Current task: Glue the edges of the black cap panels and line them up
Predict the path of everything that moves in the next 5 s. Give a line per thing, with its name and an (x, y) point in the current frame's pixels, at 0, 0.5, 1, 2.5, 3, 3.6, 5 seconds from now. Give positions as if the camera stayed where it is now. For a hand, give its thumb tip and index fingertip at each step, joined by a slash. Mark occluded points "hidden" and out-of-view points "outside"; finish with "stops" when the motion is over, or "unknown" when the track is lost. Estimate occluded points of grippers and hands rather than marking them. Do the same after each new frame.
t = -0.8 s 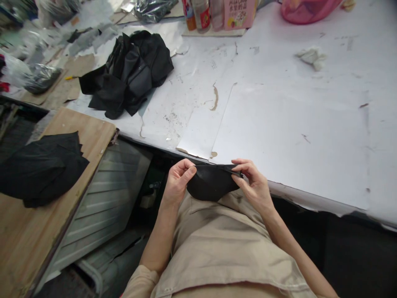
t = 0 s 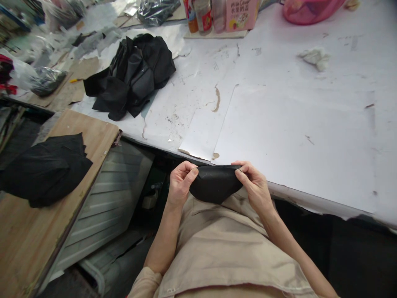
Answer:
black cap panel: (215, 183) (213, 184) (214, 184) (213, 189) (212, 191) (218, 193) (216, 195)
left hand: (197, 169)/(194, 175) (195, 169)/(191, 176) (195, 171)/(191, 173) (215, 170)/(210, 180) (219, 171)/(214, 177) (223, 177)/(215, 181) (222, 175)/(220, 179)
right hand: (236, 170)/(240, 180) (235, 170)/(241, 178) (234, 170)/(242, 178) (219, 180)/(225, 182) (219, 180)/(220, 184) (221, 176)/(223, 170) (224, 187)/(225, 182)

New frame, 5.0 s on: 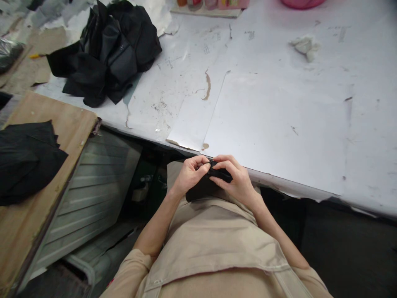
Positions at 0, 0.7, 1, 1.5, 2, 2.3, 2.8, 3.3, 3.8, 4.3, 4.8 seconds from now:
black cap panel: (205, 185) (206, 184) (207, 185) (207, 183) (206, 181) (205, 178) (199, 175) (203, 172) (206, 175) (212, 168) (221, 177)
left hand: (211, 164)/(209, 169) (214, 168)/(209, 173) (217, 170)/(211, 173) (218, 172)/(210, 172) (216, 168)/(207, 174) (193, 157)/(186, 168) (175, 153)/(172, 163) (173, 154)/(170, 164) (172, 156)/(171, 166) (187, 159)/(188, 158) (207, 162)/(192, 170)
right hand: (212, 176)/(213, 171) (218, 166)/(219, 170) (218, 167)/(221, 170) (218, 168)/(223, 171) (214, 167)/(218, 169) (217, 169)/(224, 173) (225, 169)/(232, 174) (236, 159)/(240, 159) (241, 154)/(239, 164) (237, 148)/(246, 166) (246, 151)/(255, 170)

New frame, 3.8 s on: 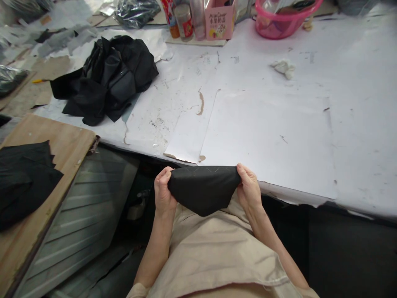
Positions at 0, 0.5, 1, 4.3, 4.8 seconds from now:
black cap panel: (203, 188) (209, 180) (218, 189) hidden hidden
flat stack of black panels: (25, 182) (25, 182) (25, 182) outside outside
left hand: (170, 170)/(169, 181) (184, 172)/(186, 171) (204, 175)/(190, 183) (12, 197)/outside outside
right hand: (236, 164)/(235, 175) (231, 160)/(241, 176) (240, 162)/(250, 180) outside/(6, 152) unknown

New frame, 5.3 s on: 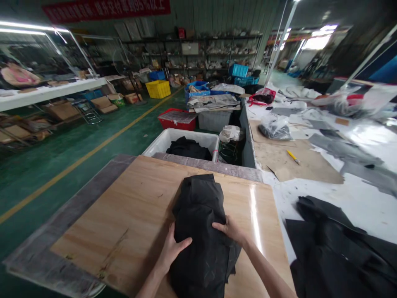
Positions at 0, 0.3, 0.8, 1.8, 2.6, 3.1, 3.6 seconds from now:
flat stack of black panels: (202, 233) (192, 223) (176, 156) (181, 145) (192, 148) hidden hidden
loose heap of black panels: (347, 261) (347, 261) (347, 261) (347, 261) (347, 261) (347, 261) outside
left hand: (190, 235)/(181, 219) (181, 231)/(175, 215) (169, 157)/(164, 146) (178, 175)/(179, 170) unknown
right hand: (211, 221)/(212, 216) (205, 220)/(203, 216) (189, 151)/(192, 151) (207, 155)/(207, 160) (200, 185)/(199, 184) outside outside

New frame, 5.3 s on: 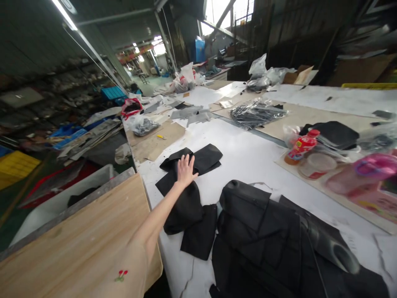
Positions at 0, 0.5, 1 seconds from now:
black cap panel: (177, 161) (179, 161) (203, 178)
left hand: (197, 174)/(193, 158) (198, 175)/(194, 165) (221, 206)/(222, 194)

